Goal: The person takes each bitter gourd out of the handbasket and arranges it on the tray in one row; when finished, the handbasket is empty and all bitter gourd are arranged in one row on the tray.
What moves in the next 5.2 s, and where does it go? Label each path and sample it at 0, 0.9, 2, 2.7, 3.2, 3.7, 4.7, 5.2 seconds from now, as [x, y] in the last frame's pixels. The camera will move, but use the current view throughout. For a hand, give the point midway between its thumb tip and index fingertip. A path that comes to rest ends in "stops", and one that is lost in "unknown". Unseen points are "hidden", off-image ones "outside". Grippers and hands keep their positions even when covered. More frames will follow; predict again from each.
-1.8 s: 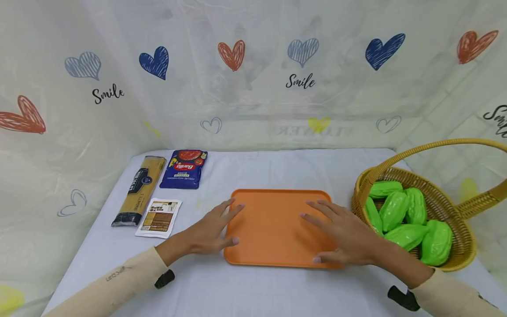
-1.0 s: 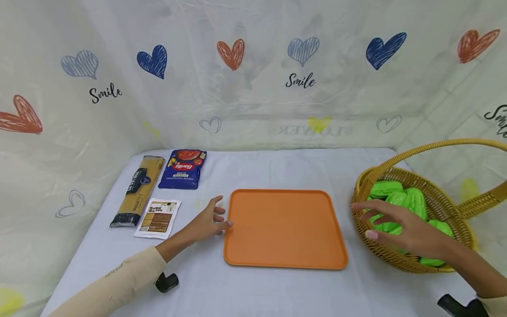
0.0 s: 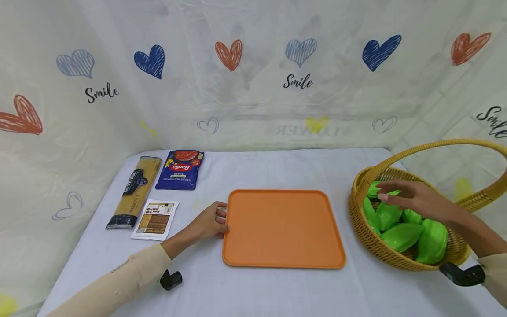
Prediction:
green bitter gourd: [370, 215] [370, 215] [371, 219] [373, 220] [374, 218] [378, 211] [388, 215] [396, 223]
right hand: [388, 192] [374, 199] [368, 206] [367, 209] [370, 200] [378, 194] [390, 192] [395, 198]

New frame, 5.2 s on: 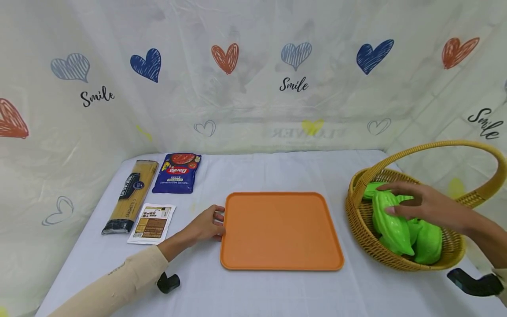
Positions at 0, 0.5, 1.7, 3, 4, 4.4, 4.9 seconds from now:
green bitter gourd: [391, 223] [390, 234] [334, 233] [274, 219] [248, 210] [240, 211] [237, 209]
right hand: [390, 198] [385, 209] [331, 212] [276, 204] [250, 197] [243, 197] [240, 196]

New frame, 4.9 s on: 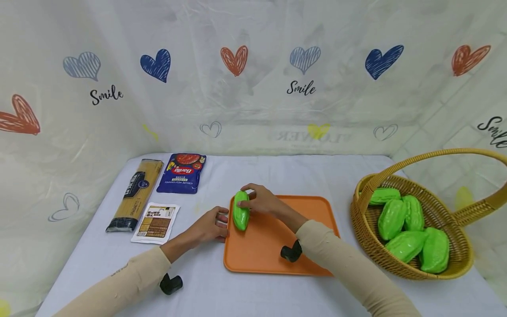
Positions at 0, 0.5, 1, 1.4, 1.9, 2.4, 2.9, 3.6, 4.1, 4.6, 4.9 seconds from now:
right hand: [245, 197] [248, 196] [262, 190] [281, 196] [318, 207] [357, 216] [396, 218] [411, 197] [410, 199] [399, 202] [395, 206]

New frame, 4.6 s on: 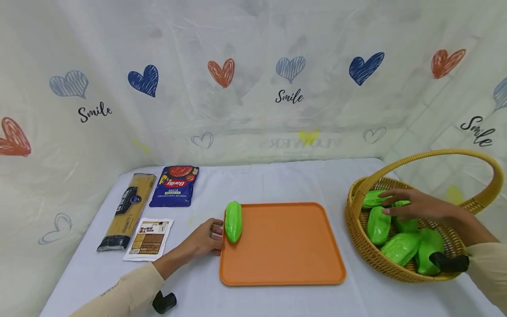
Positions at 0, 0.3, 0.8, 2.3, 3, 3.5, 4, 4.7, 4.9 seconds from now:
green bitter gourd: [379, 225] [377, 226] [378, 227] [377, 222] [383, 219] [394, 235] [390, 250] [353, 254] [339, 249]
right hand: [391, 203] [387, 208] [383, 214] [384, 207] [390, 199] [394, 209] [385, 221] [353, 230] [341, 227]

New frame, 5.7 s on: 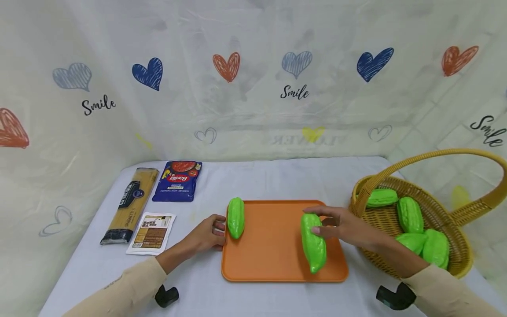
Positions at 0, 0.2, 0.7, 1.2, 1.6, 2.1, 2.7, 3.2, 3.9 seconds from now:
green bitter gourd: [313, 242] [308, 242] [293, 242] [276, 232] [267, 228] [259, 222] [252, 219] stops
right hand: [315, 222] [311, 224] [297, 223] [279, 216] [270, 211] [261, 207] [257, 204] [259, 203] [273, 200]

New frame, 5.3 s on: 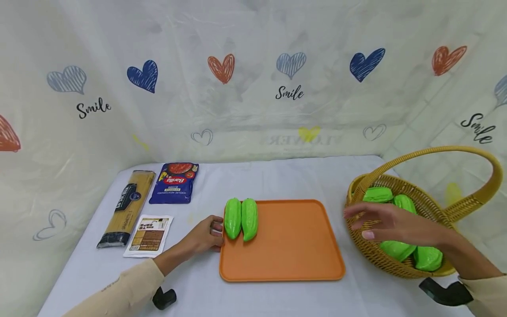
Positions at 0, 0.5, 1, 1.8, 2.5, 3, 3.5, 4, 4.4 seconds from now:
right hand: [363, 225] [388, 203] [403, 190] [405, 196] [399, 200] [401, 201] [400, 198] [401, 191] [402, 188]

